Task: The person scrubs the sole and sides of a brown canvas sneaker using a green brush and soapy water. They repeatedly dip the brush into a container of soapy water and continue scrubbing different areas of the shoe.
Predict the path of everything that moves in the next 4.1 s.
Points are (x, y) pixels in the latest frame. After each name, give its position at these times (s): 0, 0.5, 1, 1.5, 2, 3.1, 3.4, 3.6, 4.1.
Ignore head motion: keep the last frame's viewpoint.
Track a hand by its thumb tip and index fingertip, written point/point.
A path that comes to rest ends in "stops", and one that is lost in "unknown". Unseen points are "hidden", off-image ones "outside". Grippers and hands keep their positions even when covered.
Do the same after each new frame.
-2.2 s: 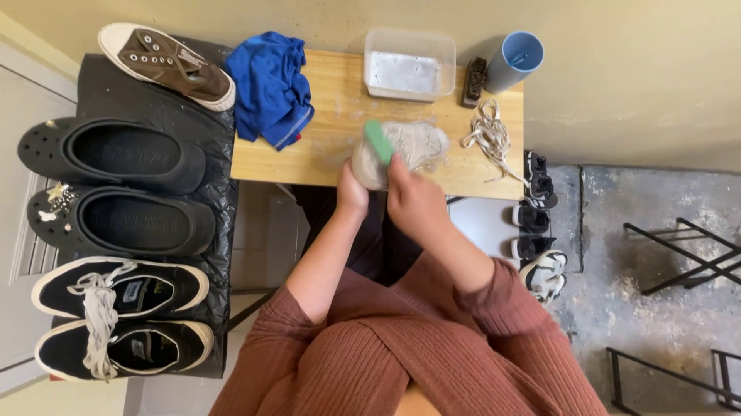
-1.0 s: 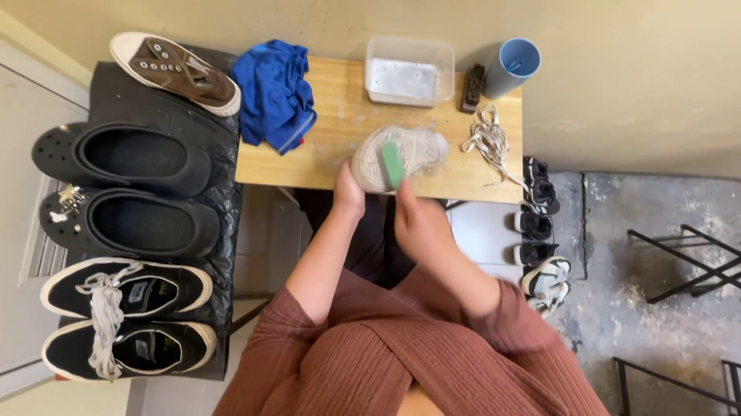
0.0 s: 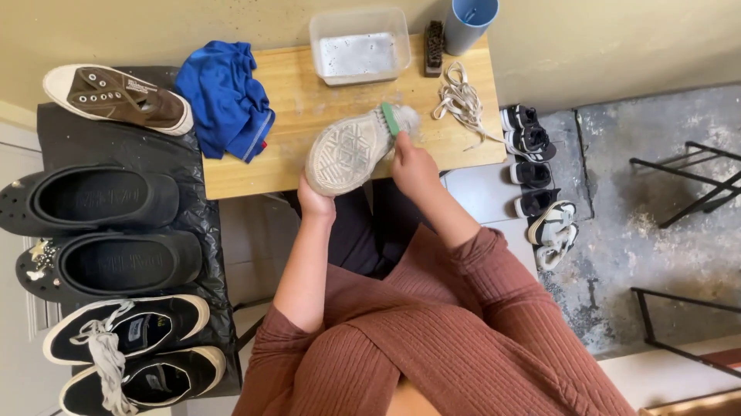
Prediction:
brown canvas sneaker: (358, 147) (360, 147) (356, 142) (353, 133) (343, 133) (339, 135) (338, 138) (334, 138) (336, 145)
green scrub brush: (390, 121) (375, 134) (417, 120) (461, 109) (469, 108) (464, 113) (461, 115) (460, 115) (453, 123)
left hand: (320, 165)/(334, 159) (324, 159)/(342, 155) (320, 152)/(342, 150) (297, 128)/(324, 123) (290, 139)/(310, 126) (304, 164)/(306, 155) (331, 162)/(315, 149) (338, 168)/(322, 158) (318, 157)/(317, 154)
right hand: (391, 156)/(392, 152) (390, 165)/(389, 160) (420, 157)/(423, 140) (467, 133)/(465, 128) (474, 132)/(472, 130) (468, 136)/(467, 137) (466, 136)/(465, 139) (464, 137)/(464, 141) (457, 144)/(458, 147)

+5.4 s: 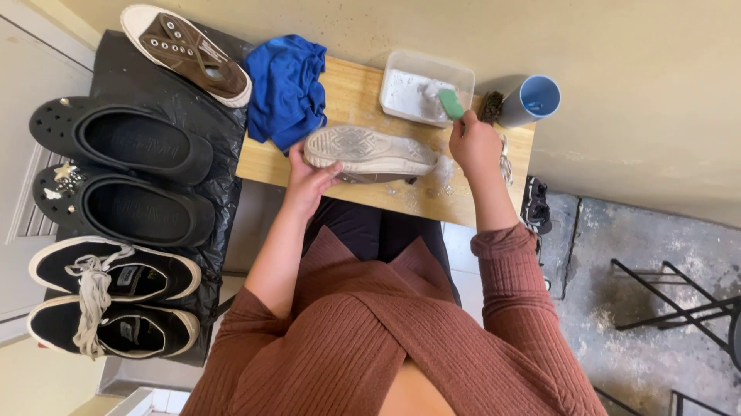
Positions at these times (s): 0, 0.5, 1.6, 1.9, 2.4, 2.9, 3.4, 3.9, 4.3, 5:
brown canvas sneaker: (369, 154) (383, 147) (403, 144) (392, 149) (401, 150) (386, 171) (379, 174) (377, 169) (374, 170) (384, 174)
green scrub brush: (452, 105) (461, 92) (474, 69) (466, 99) (393, 165) (442, 159) (382, 198) (444, 165) (425, 170) (408, 184)
left hand: (343, 159)/(310, 138) (314, 122)/(334, 121) (364, 133)/(378, 116) (349, 147)/(364, 126) (354, 166)/(366, 144) (345, 192)/(350, 183) (339, 193)/(342, 186) (331, 181)/(333, 177) (332, 179)/(334, 177) (346, 179)/(350, 182)
right hand: (456, 120)/(465, 124) (462, 115)/(469, 121) (475, 84)/(479, 96) (471, 122)/(472, 134) (406, 194)/(404, 177) (433, 193)/(431, 177) (402, 227)/(399, 209) (432, 195)/(434, 179) (416, 205)/(415, 189) (408, 221)/(406, 202)

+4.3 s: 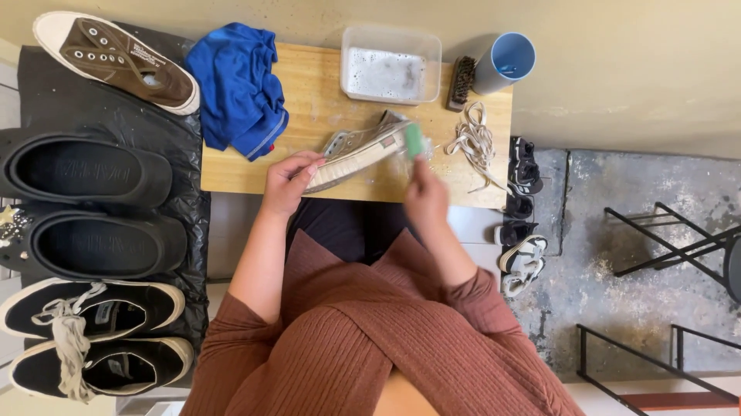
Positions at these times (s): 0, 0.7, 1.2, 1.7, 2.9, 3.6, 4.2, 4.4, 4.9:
green scrub brush: (413, 142) (397, 160) (374, 179) (409, 160) (389, 162) (412, 134) (403, 151) (415, 133) (359, 172)
left hand: (318, 166)/(320, 163) (333, 165)/(338, 167) (313, 152)/(338, 141) (316, 150)/(332, 134) (306, 152)/(318, 134) (297, 145)/(328, 139) (307, 155)/(323, 165) (306, 155)/(321, 165) (298, 139)/(334, 155)
right hand: (409, 180)/(405, 164) (403, 198)/(399, 179) (393, 213)/(387, 195) (408, 199)/(405, 180) (404, 195)/(399, 175) (412, 169)/(409, 158) (418, 177)/(414, 164) (418, 176)/(413, 161) (379, 204)/(372, 189)

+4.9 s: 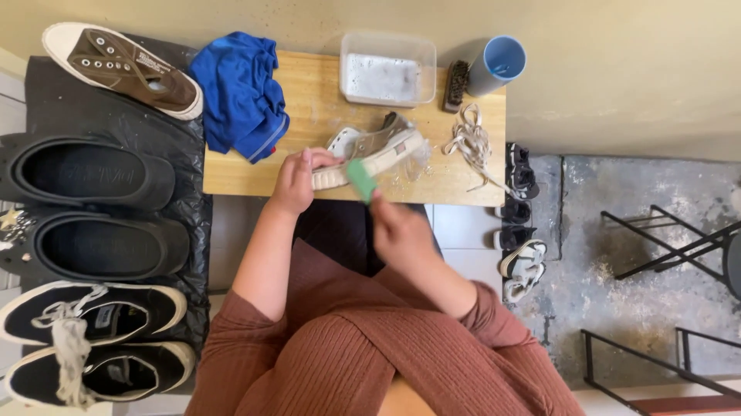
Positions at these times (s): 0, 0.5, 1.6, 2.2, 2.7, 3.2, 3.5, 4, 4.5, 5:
green scrub brush: (361, 181) (398, 152) (368, 164) (373, 175) (422, 145) (356, 194) (374, 164) (408, 147) (397, 148) (366, 174)
left hand: (304, 149)/(337, 165) (320, 143)/(359, 151) (325, 151)/(340, 165) (311, 173)/(324, 182) (318, 180)/(328, 185) (319, 176)/(331, 182) (318, 171)/(331, 178) (315, 171)/(329, 180) (328, 165)/(343, 176) (321, 156)/(337, 169)
right hand: (382, 212)/(374, 197) (399, 196)/(396, 175) (384, 190)/(381, 193) (397, 199)/(391, 183) (422, 177)/(417, 166) (384, 214)/(378, 210) (389, 205)/(384, 186) (407, 183)/(405, 171) (400, 192)/(394, 175) (385, 202)/(379, 187)

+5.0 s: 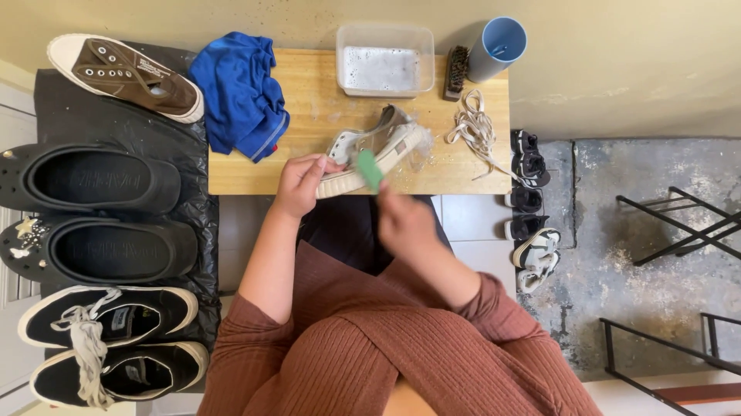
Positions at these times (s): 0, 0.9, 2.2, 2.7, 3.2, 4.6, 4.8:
brown canvas sneaker: (368, 154) (368, 149) (359, 150) (361, 148) (356, 153) (346, 152) (344, 157)
green scrub brush: (369, 171) (378, 151) (390, 149) (424, 125) (382, 161) (430, 154) (446, 150)
left hand: (322, 156)/(339, 168) (318, 149)/(343, 164) (298, 150)/(315, 165) (302, 156)/(318, 168) (298, 157)/(312, 170) (377, 157)/(359, 154) (408, 139)/(385, 139)
right hand: (390, 198)/(383, 183) (393, 194)/(386, 177) (408, 177)/(405, 160) (423, 157)/(421, 144) (402, 186)/(399, 169) (437, 175)/(431, 177) (448, 172)/(443, 174)

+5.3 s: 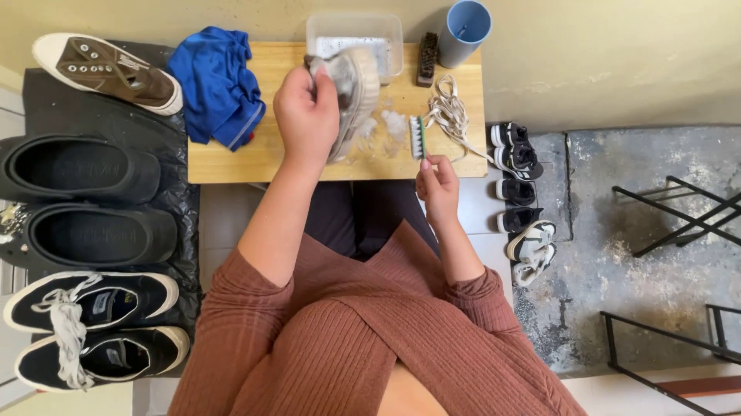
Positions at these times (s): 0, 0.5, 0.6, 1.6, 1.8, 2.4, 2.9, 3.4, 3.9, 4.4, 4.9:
brown canvas sneaker: (346, 98) (374, 117) (369, 118) (326, 141) (345, 142) (342, 139) (342, 149) (346, 146) (345, 149) stops
green scrub brush: (418, 140) (441, 97) (427, 99) (381, 37) (397, 61) (331, 152) (380, 133) (336, 178) (360, 159) (364, 160) (348, 159)
left hand: (322, 71)/(313, 103) (359, 96)/(343, 104) (341, 103)/(350, 97) (271, 142)/(276, 147) (282, 141)/(288, 144) (278, 137)/(287, 145) (289, 136)/(297, 148) (296, 131)/(304, 144) (298, 131)/(306, 144) (300, 132)/(309, 145) (278, 144)/(285, 149)
right hand: (425, 161)/(427, 169) (444, 127)/(443, 130) (434, 130)/(431, 128) (400, 47)/(399, 55) (408, 83)/(407, 89) (354, 183)/(349, 173) (378, 161)/(376, 157) (362, 202)/(355, 190) (371, 197)/(368, 181) (376, 191)/(371, 186) (370, 187)/(365, 173)

